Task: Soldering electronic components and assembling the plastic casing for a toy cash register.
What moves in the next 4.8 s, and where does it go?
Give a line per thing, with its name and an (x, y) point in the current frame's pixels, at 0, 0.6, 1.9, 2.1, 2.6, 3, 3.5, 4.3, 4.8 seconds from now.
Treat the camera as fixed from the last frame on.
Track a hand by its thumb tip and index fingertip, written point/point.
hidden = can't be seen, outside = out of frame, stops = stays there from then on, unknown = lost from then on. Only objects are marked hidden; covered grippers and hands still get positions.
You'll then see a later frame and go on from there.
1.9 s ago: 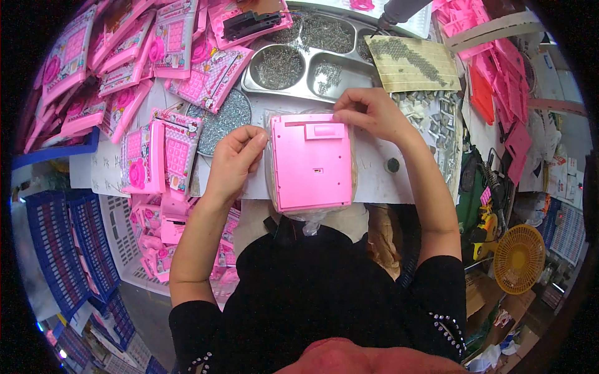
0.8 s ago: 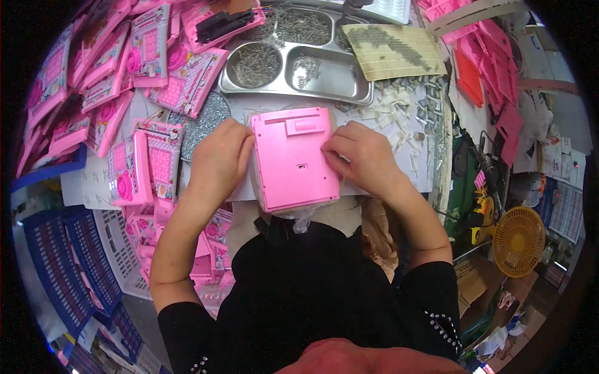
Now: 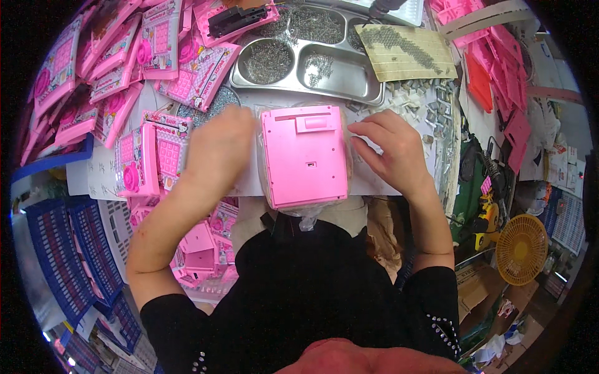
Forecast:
gray electric screwdriver: (387, 6) (387, 6) hidden hidden hidden hidden hidden (427, 190) (446, 161)
left hand: (245, 128)/(239, 127) (212, 125)/(204, 123) (260, 171)/(260, 167) (255, 174)/(255, 170) (250, 172)/(250, 168) (245, 172)/(245, 169) (308, 194)/(304, 189) (306, 188)/(304, 180) (217, 122)/(209, 122)
right hand: (357, 139)/(354, 129) (230, 107)/(232, 106) (330, 180)/(335, 173) (330, 182)/(333, 173) (332, 185)/(335, 178) (343, 180)/(337, 170) outside (354, 212)/(361, 190) (382, 182)/(395, 152)

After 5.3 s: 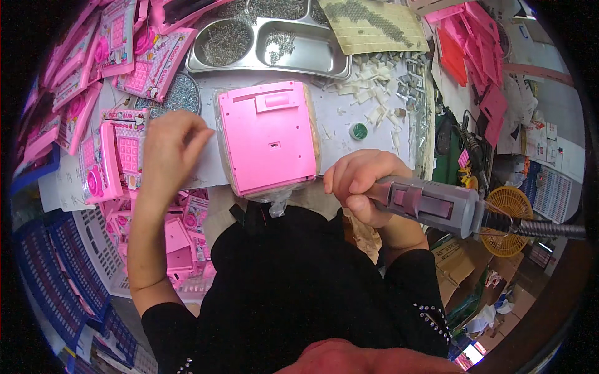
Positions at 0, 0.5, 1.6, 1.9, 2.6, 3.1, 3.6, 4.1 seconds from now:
gray electric screwdriver: (416, 201) (384, 227) (426, 147) (376, 194) (429, 76) (353, 33) (330, 94) (289, 33)
left hand: (209, 132)/(199, 132) (279, 168)/(273, 159) (281, 169)/(274, 161) (282, 169)/(270, 166) (276, 160)/(269, 155) (275, 158)/(265, 155) (257, 157)/(246, 152) (245, 165)/(230, 173)
right hand: (342, 204)/(356, 185) (323, 228)/(339, 209) (340, 181)/(348, 157) (301, 201)/(318, 181) (348, 76)/(354, 60) (285, 52)/(296, 39) (270, 168)/(260, 125) (209, 72)/(225, 66)

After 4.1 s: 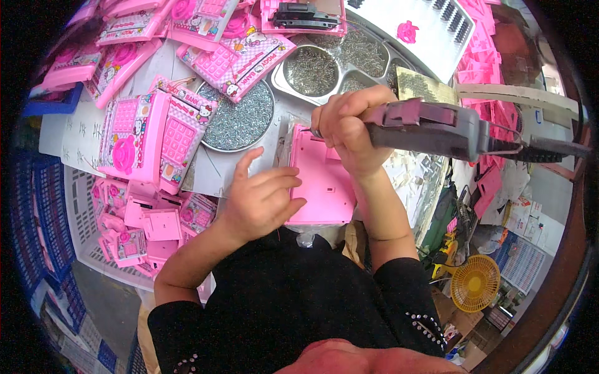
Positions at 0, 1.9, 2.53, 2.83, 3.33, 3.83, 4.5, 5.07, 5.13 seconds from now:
pink toy casing with closed back cover: (321, 176) (321, 176) (321, 176) (321, 176) (321, 176) (324, 171) (322, 206) (262, 226) (253, 229)
gray electric screwdriver: (412, 129) (378, 231) (418, 252) (414, 270) (371, 270) (386, 219) (444, 116) (467, 50) (467, 50)
left hand: (297, 196)/(282, 199) (240, 120)/(238, 112) (284, 200)/(277, 195) (290, 216)/(291, 210) (279, 200)/(299, 190) (284, 201)/(296, 178) (329, 202)/(337, 154) (255, 208)/(243, 183) (245, 208)/(234, 186)
right hand: (330, 117)/(344, 118) (300, 238)/(315, 214) (358, 268)/(364, 237) (362, 285)/(361, 250) (303, 269)/(314, 248) (311, 251)/(316, 222) (334, 216)/(331, 194) (272, 219)/(280, 209) (264, 222)/(271, 211)

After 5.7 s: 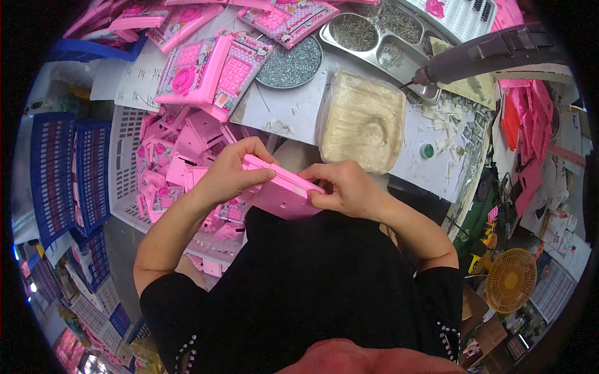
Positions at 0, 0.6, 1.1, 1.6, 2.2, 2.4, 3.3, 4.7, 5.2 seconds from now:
pink toy casing with closed back cover: (279, 189) (276, 172) (246, 151) (264, 143) (190, 196) (190, 193) hidden hidden hidden
pink toy panel with circuit board and wires: outside outside outside outside outside outside outside (361, 122) (358, 119)
left hand: (273, 174)/(269, 163) (241, 168)/(236, 122) (231, 172)/(224, 146) (249, 162)/(239, 132) (175, 214)/(174, 204) (180, 209)/(183, 210) outside (341, 137)/(339, 100) (350, 182)/(363, 174)
right hand: (312, 194)/(299, 176) (313, 173)/(301, 158) (290, 169)/(279, 149) (307, 165)/(305, 147) (467, 114)/(463, 96) (436, 105)/(429, 90) (399, 103)/(392, 84) (379, 113)/(387, 113) (386, 178)/(384, 163)

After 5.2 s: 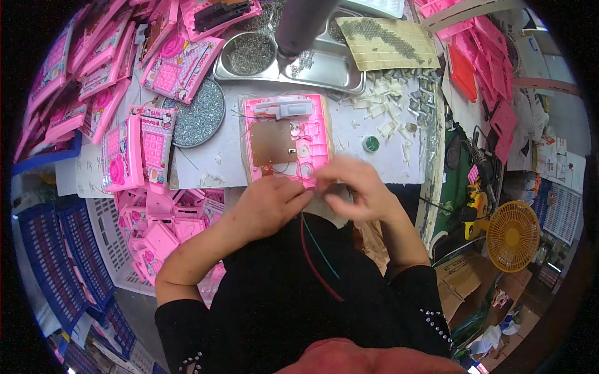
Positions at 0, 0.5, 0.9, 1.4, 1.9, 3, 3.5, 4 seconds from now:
left hand: (297, 208)/(307, 196) (258, 200)/(252, 201) (263, 217)/(260, 206) (265, 200)/(263, 190) (266, 204)/(265, 194) (263, 200)/(263, 188) (264, 143)/(262, 135) (315, 51)/(312, 47)
right hand: (327, 197)/(317, 184) (268, 196)/(268, 183) (272, 199)/(274, 186) (396, 28)/(396, 27) outside (322, 171)/(324, 158) (386, 116)/(385, 105) (398, 121)/(404, 110)

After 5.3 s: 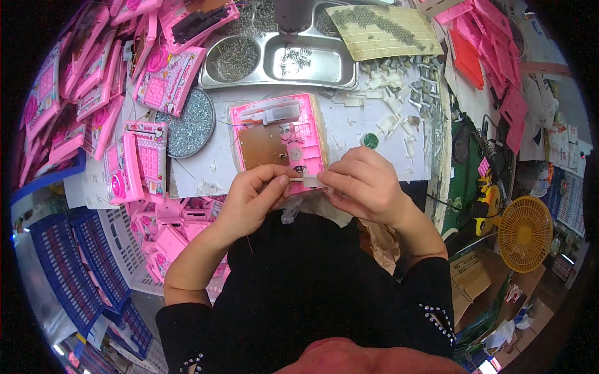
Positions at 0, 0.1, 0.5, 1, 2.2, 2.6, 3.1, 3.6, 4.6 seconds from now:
small white plastic latch: (314, 182) (309, 191) (344, 179) (309, 198) (306, 152) (303, 154) (299, 154) (299, 154) hidden
small metal spring: (295, 180) (301, 179) (325, 176) hidden (291, 155) hidden hidden hidden hidden
left hand: (286, 180)/(297, 180) (290, 185)/(300, 188) (305, 143)/(294, 130) (295, 137)/(288, 132) (282, 146)/(276, 143) (285, 147)/(278, 145) (285, 145)/(279, 142) (285, 146)/(279, 143) (295, 168)/(289, 162)
right hand: (330, 191)/(324, 176) (330, 197)/(321, 184) (353, 188)/(353, 171) (323, 202)/(318, 187) (322, 157)/(314, 142) (317, 162)/(311, 149) (306, 182)/(307, 170) (305, 182)/(303, 175) (297, 141)/(299, 138)

